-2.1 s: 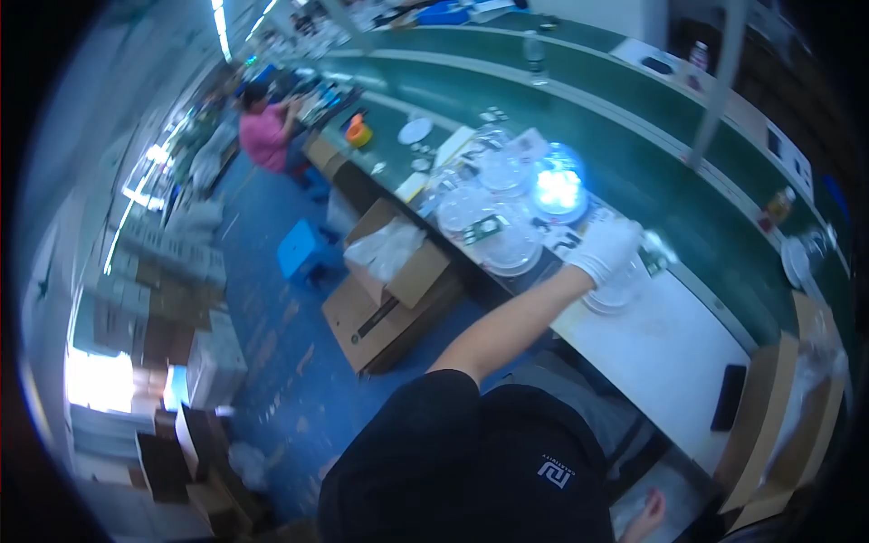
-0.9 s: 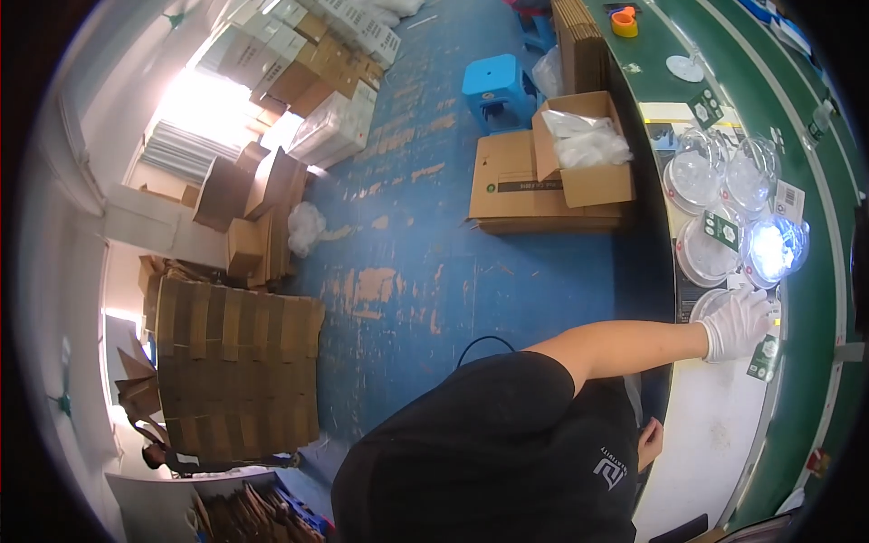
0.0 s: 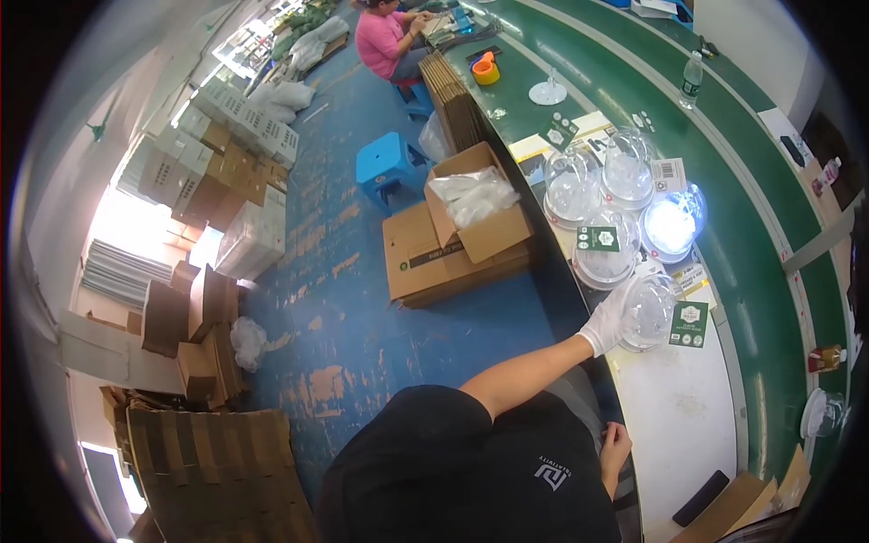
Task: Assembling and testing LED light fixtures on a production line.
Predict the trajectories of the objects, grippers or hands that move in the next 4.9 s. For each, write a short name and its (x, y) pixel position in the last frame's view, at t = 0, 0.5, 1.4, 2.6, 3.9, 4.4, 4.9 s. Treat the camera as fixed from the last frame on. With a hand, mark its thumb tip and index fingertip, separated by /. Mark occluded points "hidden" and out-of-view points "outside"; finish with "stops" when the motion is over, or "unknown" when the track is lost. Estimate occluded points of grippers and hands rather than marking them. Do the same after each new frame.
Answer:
clear dome LED lamp with green tag: (645, 308) (646, 312) (646, 312) (647, 317) (660, 374) (658, 365) (656, 357)
left hand: (637, 311)/(634, 276) (647, 382)/(656, 372) (664, 409)/(675, 404) (664, 293)/(672, 280) (681, 388)/(708, 370) (636, 377)/(663, 361) (666, 403)/(691, 389)
right hand: (614, 423)/(609, 425) (587, 420)/(590, 414) (589, 421)/(588, 414) (627, 387)/(637, 384) (631, 394)/(681, 399) unknown

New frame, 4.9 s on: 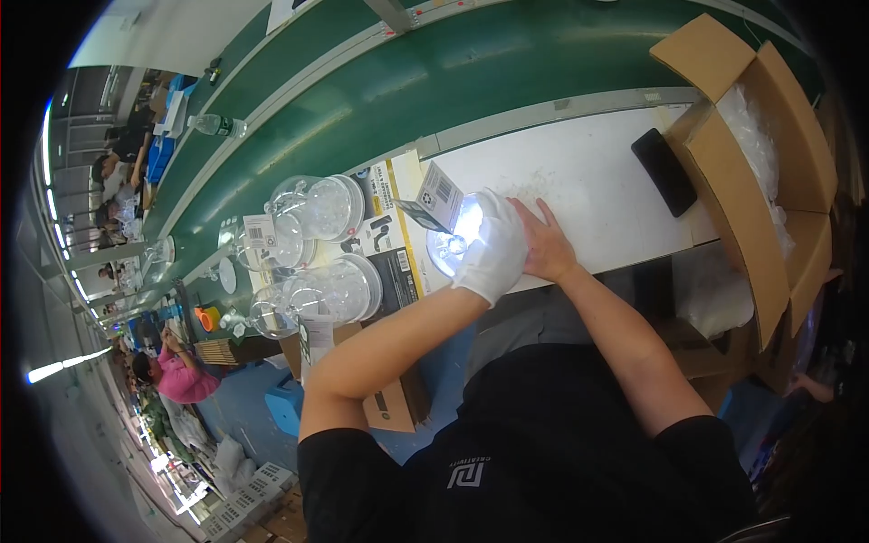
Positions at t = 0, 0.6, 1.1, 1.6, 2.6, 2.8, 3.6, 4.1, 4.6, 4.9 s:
clear dome LED lamp with green tag: (464, 235) (464, 243) (454, 245) (465, 240) (474, 241) (463, 243) (450, 248) (462, 236) (477, 234) (476, 232)
left hand: (510, 241)/(500, 204) (469, 294)/(461, 280) (422, 275)/(408, 244) (467, 197)/(488, 211) (436, 234)/(453, 219) (433, 265)/(432, 245) (503, 252)/(497, 220) (525, 316)/(538, 259) (499, 265)/(503, 204) (490, 241)/(500, 194)

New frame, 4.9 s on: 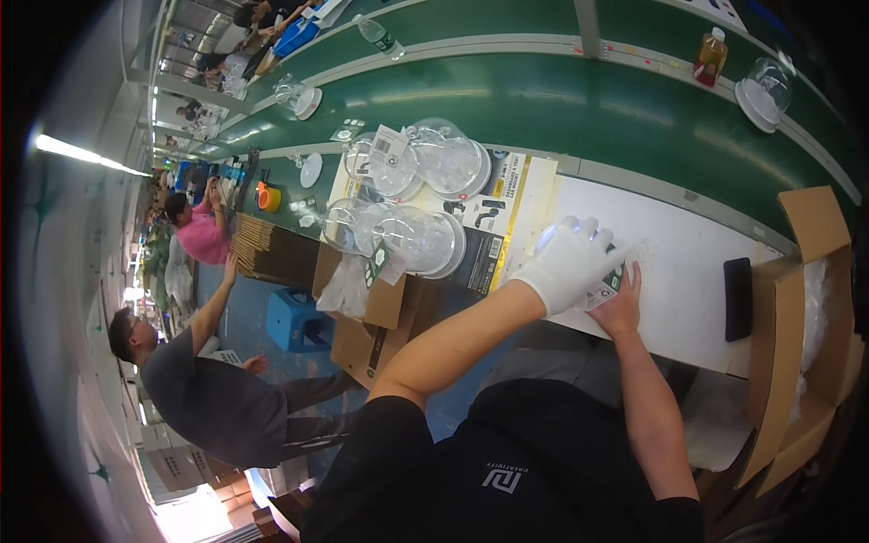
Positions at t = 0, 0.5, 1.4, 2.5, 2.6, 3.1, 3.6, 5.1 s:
clear dome LED lamp with green tag: (573, 261) (571, 257) (576, 262) (577, 255) (579, 254) (576, 262) (539, 258) (431, 244)
clear dome LED lamp with green tag: (421, 243) (421, 243) (421, 243) (408, 247) (403, 244) (386, 227) (368, 230) (368, 230)
left hand: (592, 274)/(623, 241) (603, 314)/(624, 275) (506, 289)/(497, 267) (458, 237)/(408, 243) (454, 238)/(399, 250) (427, 233)/(376, 244) (414, 252)/(381, 263) (533, 255)/(520, 226)
right hand: (581, 298)/(599, 258) (585, 294)/(598, 257) (586, 292)/(596, 268) (588, 297)/(620, 264) (588, 297)/(621, 265) (581, 300)/(603, 269) (547, 292)/(591, 250) (661, 298)/(684, 274)

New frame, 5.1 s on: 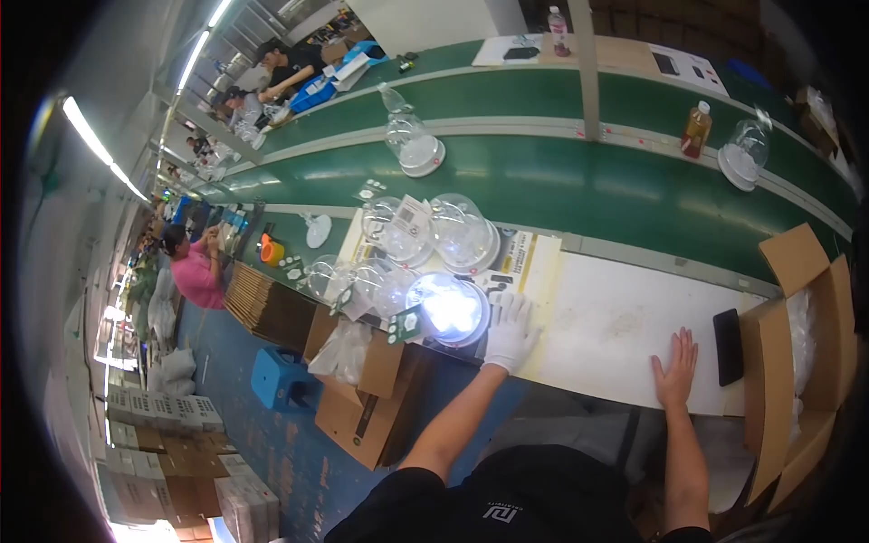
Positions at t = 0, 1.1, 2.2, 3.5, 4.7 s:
clear dome LED lamp with green tag: (414, 144) (414, 144) (414, 144) (414, 144) (553, 161)
left hand: (536, 326)/(525, 299) (529, 315)/(521, 291) (521, 314)/(514, 291) (512, 268)/(510, 250) (542, 116)/(544, 113)
right hand: (657, 358)/(677, 333) outside outside (568, 341)/(586, 314) (564, 329)/(586, 306)

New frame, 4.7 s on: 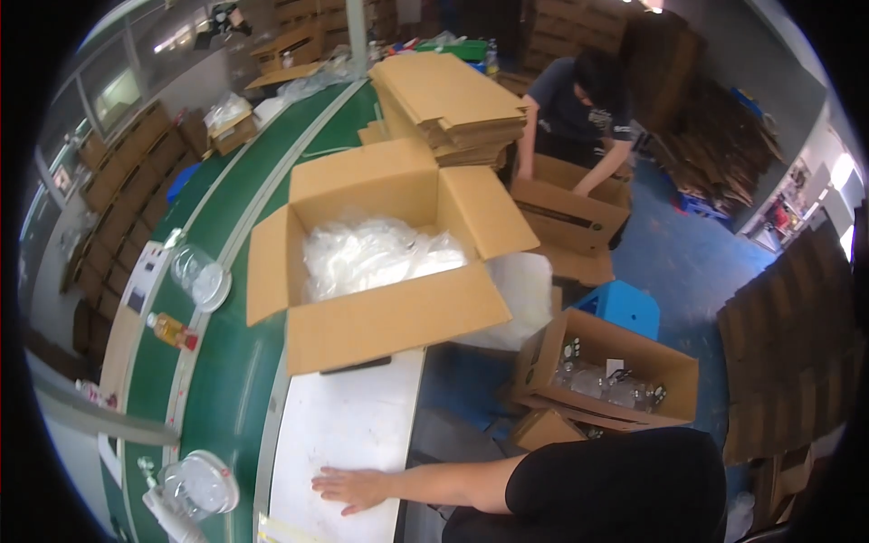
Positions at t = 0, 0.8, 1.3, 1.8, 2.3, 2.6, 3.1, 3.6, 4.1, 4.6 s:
clear dome LED lamp with green tag: (198, 486) (359, 536) (362, 538) outside outside outside outside (360, 534) outside outside
left hand: (158, 491)/(155, 487) outside (326, 539)/(309, 538) outside/(309, 529) (306, 542)/(309, 515) outside (338, 530)/(318, 528) outside (367, 503)/(341, 507) (377, 499)/(362, 498)
right hand: (346, 516)/(324, 494) (407, 527)/(337, 492) (406, 536)/(342, 498) (404, 529)/(345, 491) (397, 506)/(342, 487) (412, 520)/(343, 494) (409, 518)/(344, 491) (408, 512)/(347, 484) (396, 506)/(359, 495) (392, 510)/(364, 499)

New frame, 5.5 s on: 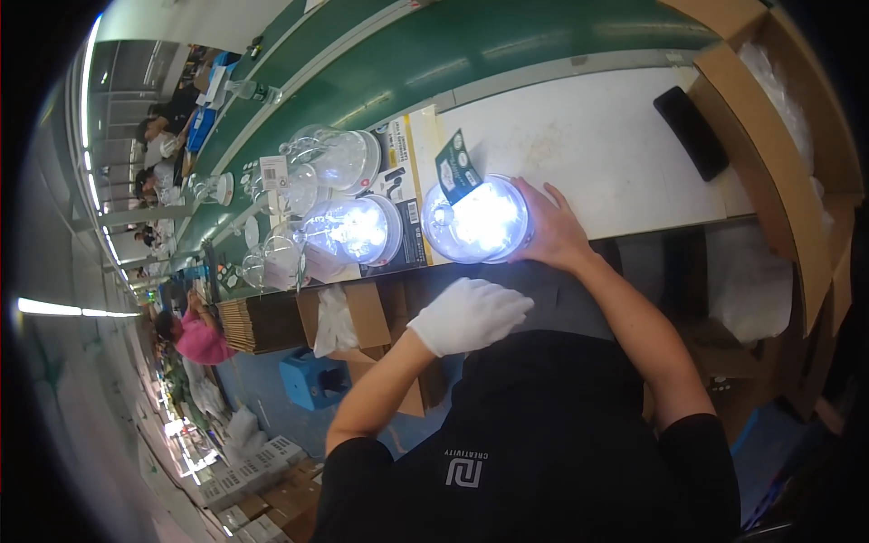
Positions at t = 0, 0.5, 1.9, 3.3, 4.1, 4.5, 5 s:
clear dome LED lamp with green tag: (477, 217) (482, 218) (474, 217) (488, 221) (494, 222) (490, 221) (459, 199)
left hand: (507, 322)/(523, 306) (434, 240)/(422, 200) (474, 232)/(435, 184) (474, 192)/(460, 180) (466, 209)/(485, 189) (471, 192)/(454, 178) (418, 148)/(407, 147)

